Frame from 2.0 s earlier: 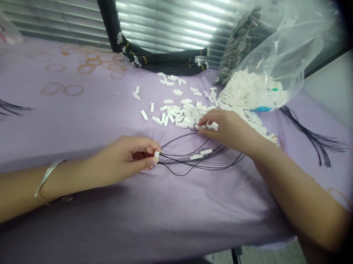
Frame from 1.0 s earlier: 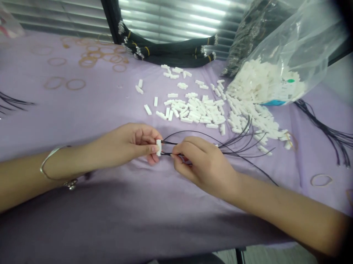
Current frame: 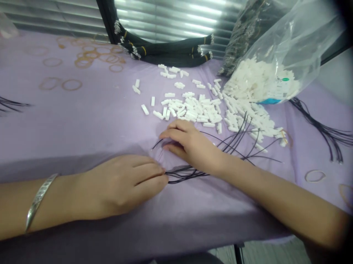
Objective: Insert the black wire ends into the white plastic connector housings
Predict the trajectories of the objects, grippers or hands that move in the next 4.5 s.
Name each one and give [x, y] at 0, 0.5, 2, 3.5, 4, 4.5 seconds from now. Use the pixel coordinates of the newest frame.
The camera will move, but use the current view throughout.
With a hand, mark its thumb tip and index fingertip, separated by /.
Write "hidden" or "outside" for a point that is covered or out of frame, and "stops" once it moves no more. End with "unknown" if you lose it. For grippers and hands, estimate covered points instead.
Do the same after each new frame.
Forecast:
white connector with attached black wires: [179, 175] [168, 157] [180, 144] [172, 137] [175, 138] [177, 123]
thick bundle of black wires: [165, 47] [165, 47] [165, 47] [165, 47] [167, 46] outside
left hand: [156, 182]/[164, 188] [163, 158]/[161, 155] [162, 150]/[154, 153] [141, 118]/[145, 121] [141, 119]/[145, 122] [131, 100]/[133, 99]
right hand: [166, 144]/[162, 140] [182, 156]/[181, 161] [219, 135]/[212, 139] unknown

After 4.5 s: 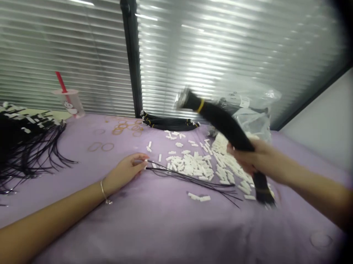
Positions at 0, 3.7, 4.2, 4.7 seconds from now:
thick bundle of black wires: [234, 134] [214, 240] [221, 249] [215, 246]
yellow rubber band: [201, 106] hidden [23, 208] [130, 136]
right hand: [229, 161]/[234, 169] [147, 229]/[146, 220] [151, 216]/[153, 209] [155, 254]/[142, 201]

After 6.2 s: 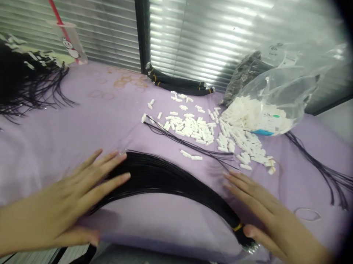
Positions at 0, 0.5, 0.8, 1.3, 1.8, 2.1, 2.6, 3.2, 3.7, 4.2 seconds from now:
thick bundle of black wires: hidden [173, 176] [173, 176] [172, 173] [149, 152] [148, 154] stops
right hand: [242, 221]/[232, 183] [267, 221]/[266, 189] [263, 217]/[258, 203] [234, 213]/[246, 218] [204, 173]/[206, 168] [204, 168]/[199, 164] [213, 172]/[210, 174] [211, 182]/[209, 176] [209, 179]/[208, 172] [216, 173]/[210, 174]

